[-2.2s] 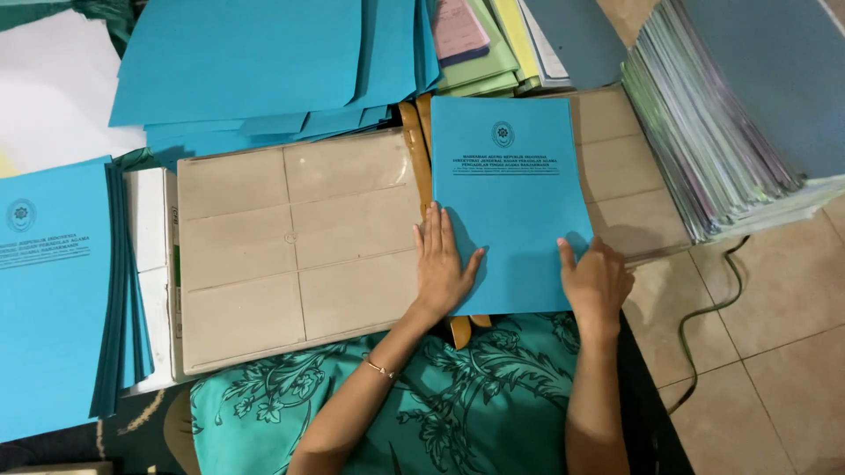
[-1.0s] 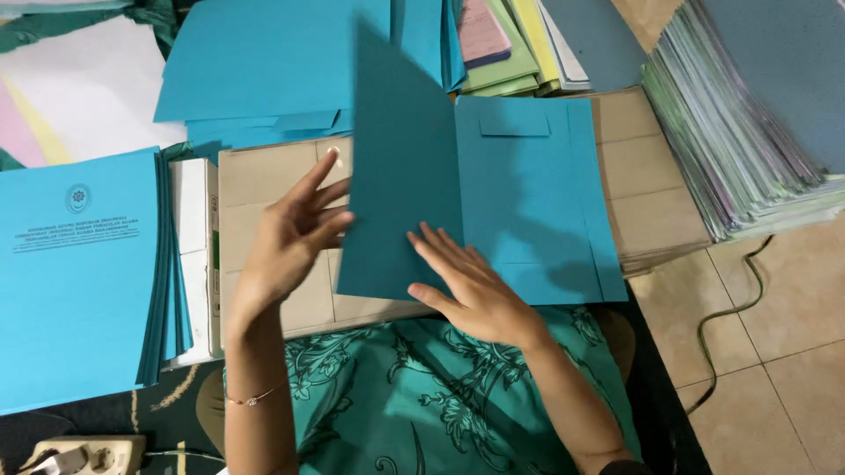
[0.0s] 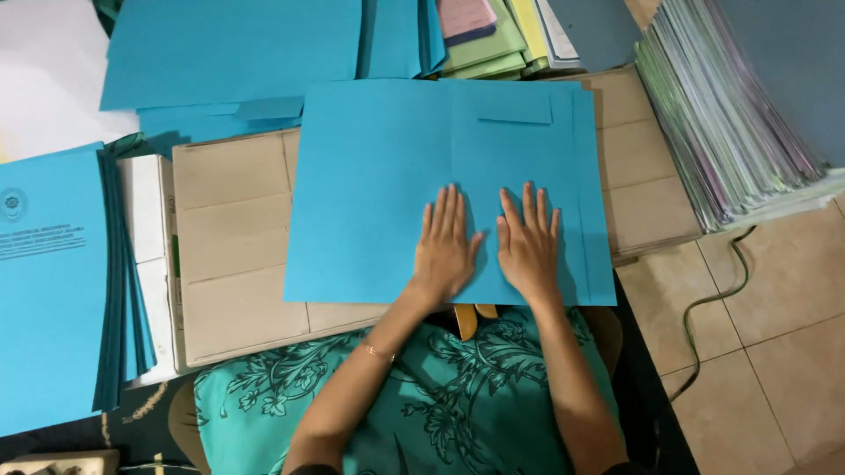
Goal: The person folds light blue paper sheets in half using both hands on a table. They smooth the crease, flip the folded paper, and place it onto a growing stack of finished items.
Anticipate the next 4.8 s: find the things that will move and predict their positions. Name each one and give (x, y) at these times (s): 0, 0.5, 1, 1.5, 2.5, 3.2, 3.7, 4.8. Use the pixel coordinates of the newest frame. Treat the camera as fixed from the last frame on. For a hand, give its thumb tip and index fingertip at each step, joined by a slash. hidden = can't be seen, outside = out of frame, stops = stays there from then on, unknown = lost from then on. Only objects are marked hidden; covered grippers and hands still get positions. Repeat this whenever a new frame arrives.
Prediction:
light blue paper folder: (449, 193) (451, 191) (447, 196) (449, 199) (454, 199) (452, 202) (455, 206) (463, 202)
left hand: (485, 235)/(462, 196) (474, 119)/(459, 87) (478, 171)/(456, 136) (482, 243)/(457, 200) (481, 241)/(461, 198) (482, 241)/(459, 200) (479, 239)/(456, 200) (570, 302)/(556, 257)
right hand: (500, 221)/(501, 193) (489, 219)/(500, 186) (482, 223)/(496, 186) (473, 159)/(490, 125) (495, 102)/(525, 75) (569, 183)/(599, 161) (566, 278)/(583, 236) (588, 270)/(592, 249)

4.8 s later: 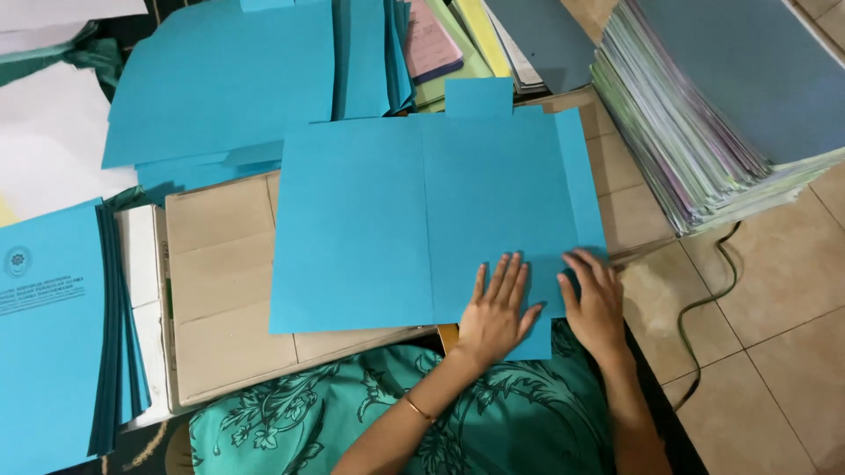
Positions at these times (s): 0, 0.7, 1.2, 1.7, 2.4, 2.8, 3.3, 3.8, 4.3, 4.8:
light blue paper folder: (433, 220) (428, 226) (460, 190) (281, 73) (250, 85) stops
light blue paper folder: hidden hidden hidden (472, 250) (472, 250) (493, 211) (502, 213) (471, 231) (417, 230) (423, 228)
left hand: (544, 307)/(527, 265) (466, 323)/(444, 276) (405, 313)/(439, 297) (281, 180)/(288, 154) (400, 217)/(384, 186) (466, 260)/(438, 227) (473, 272)/(440, 235) (335, 231)/(364, 179) (272, 298)/(256, 245) (419, 289)/(384, 248)
right hand: (560, 275)/(563, 255) (583, 274)/(602, 259) (657, 278)/(670, 258) (478, 116)/(490, 98) (486, 187)/(501, 158) (540, 245)/(578, 241) (568, 233)/(587, 232) (441, 272)/(418, 225) (402, 288)/(404, 248) (463, 251)/(472, 219)

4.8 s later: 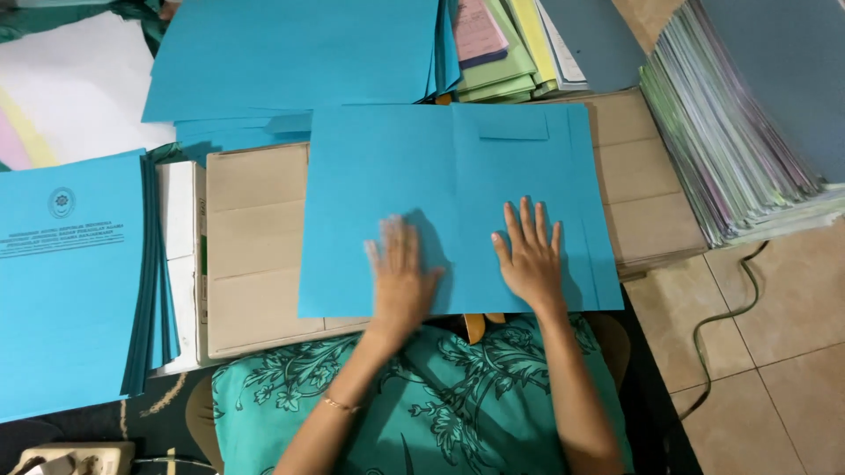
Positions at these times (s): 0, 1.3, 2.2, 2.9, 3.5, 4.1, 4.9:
left hand: (445, 271)/(415, 227) (477, 137)/(463, 109) (473, 134)/(461, 107) (473, 134)/(462, 108) (474, 136)/(461, 110) (492, 247)/(476, 213) (502, 297)/(487, 259)
right hand: (492, 237)/(504, 208) (479, 182)/(488, 146) (488, 109)/(502, 92) (555, 151)/(582, 128) (578, 256)/(600, 224) (571, 266)/(598, 230) (516, 326)/(529, 259)

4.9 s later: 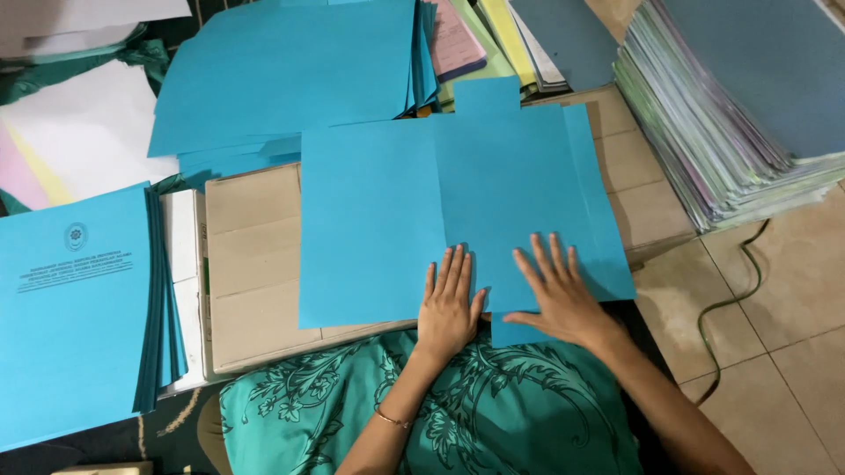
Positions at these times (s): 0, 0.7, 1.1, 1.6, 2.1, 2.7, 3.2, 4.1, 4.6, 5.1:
light blue paper folder: (449, 218) (439, 216) (437, 218) (432, 210) (383, 110) (271, 73) stops
left hand: (487, 290)/(471, 255) (483, 289)/(467, 255) (483, 290)/(466, 255) (484, 296)/(460, 254) (421, 235)/(403, 196) (379, 185)/(352, 155) (404, 196)/(378, 168) (478, 217)/(435, 188) stops
right hand: (506, 319)/(513, 252) (533, 240)/(550, 207) (582, 204)/(611, 186) (625, 228)/(645, 217) (582, 146)/(587, 134) (422, 163)/(429, 137) (505, 190)/(546, 164) (528, 196)/(585, 187) (528, 194)/(584, 178) (524, 193)/(565, 161)

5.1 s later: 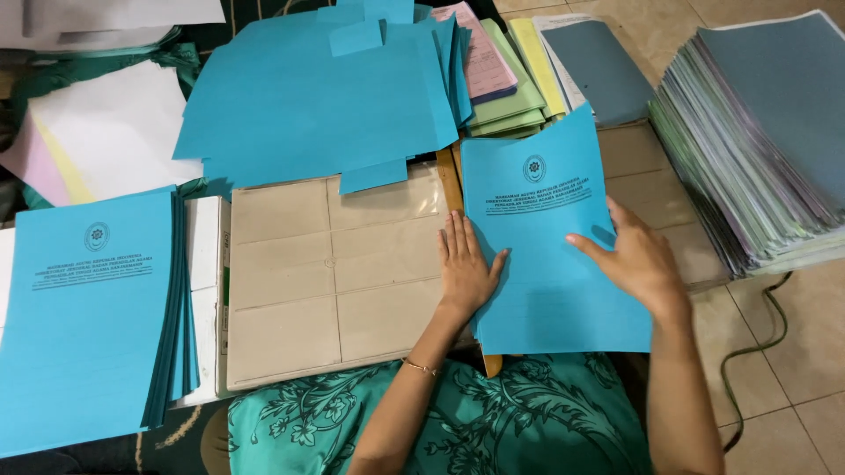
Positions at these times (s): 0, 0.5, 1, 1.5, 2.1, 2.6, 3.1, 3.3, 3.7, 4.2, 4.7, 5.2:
light blue paper folder: (548, 240) (543, 223) (470, 242) (472, 244) stops
left hand: (510, 250)/(467, 220) (490, 238)/(466, 214) (363, 240)/(353, 197) (462, 282)/(441, 243) (490, 196)/(477, 168) (488, 185)/(474, 160) stops
right hand: (568, 234)/(609, 203) (683, 218)/(586, 184) (457, 293)/(454, 248) (486, 272)/(481, 239) (503, 264)/(496, 238) (495, 244)/(503, 215) (498, 217)/(508, 186) (497, 211)/(515, 171) (492, 181)/(506, 149) (488, 169)/(501, 141) (513, 170)/(536, 148) (567, 184)/(595, 164)

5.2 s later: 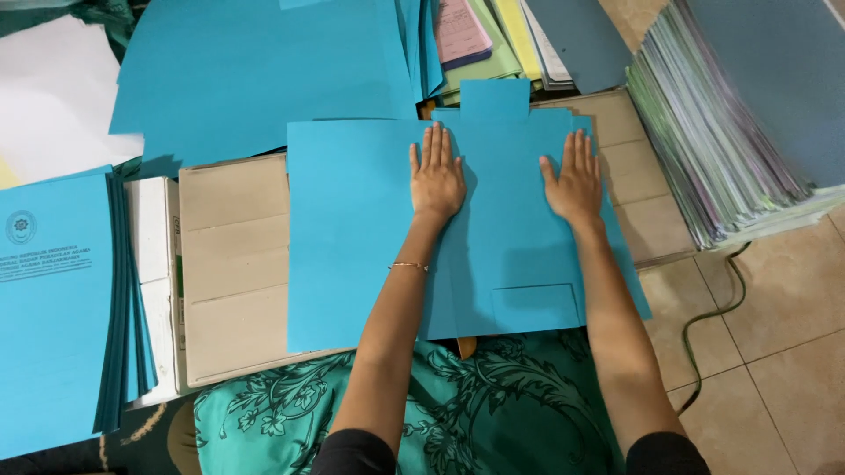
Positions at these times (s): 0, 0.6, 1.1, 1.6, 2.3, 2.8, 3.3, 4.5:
light blue paper folder: (442, 230) (446, 232) (442, 234) (445, 234) (443, 235) (442, 234) (443, 234) (305, 109)
left hand: (459, 158)/(445, 131) (462, 181)/(448, 153) (472, 264)/(454, 230) (471, 263)/(455, 230) (469, 263)/(455, 230) (469, 264)/(454, 231) (470, 267)/(454, 234) (393, 205)/(374, 166)
right hand: (541, 158)/(569, 136) (557, 251)/(572, 217) (547, 263)/(571, 217) (534, 350)/(534, 260) (505, 273)/(512, 235) (547, 203)/(572, 177) (586, 257)/(620, 245) (466, 110)/(473, 95)

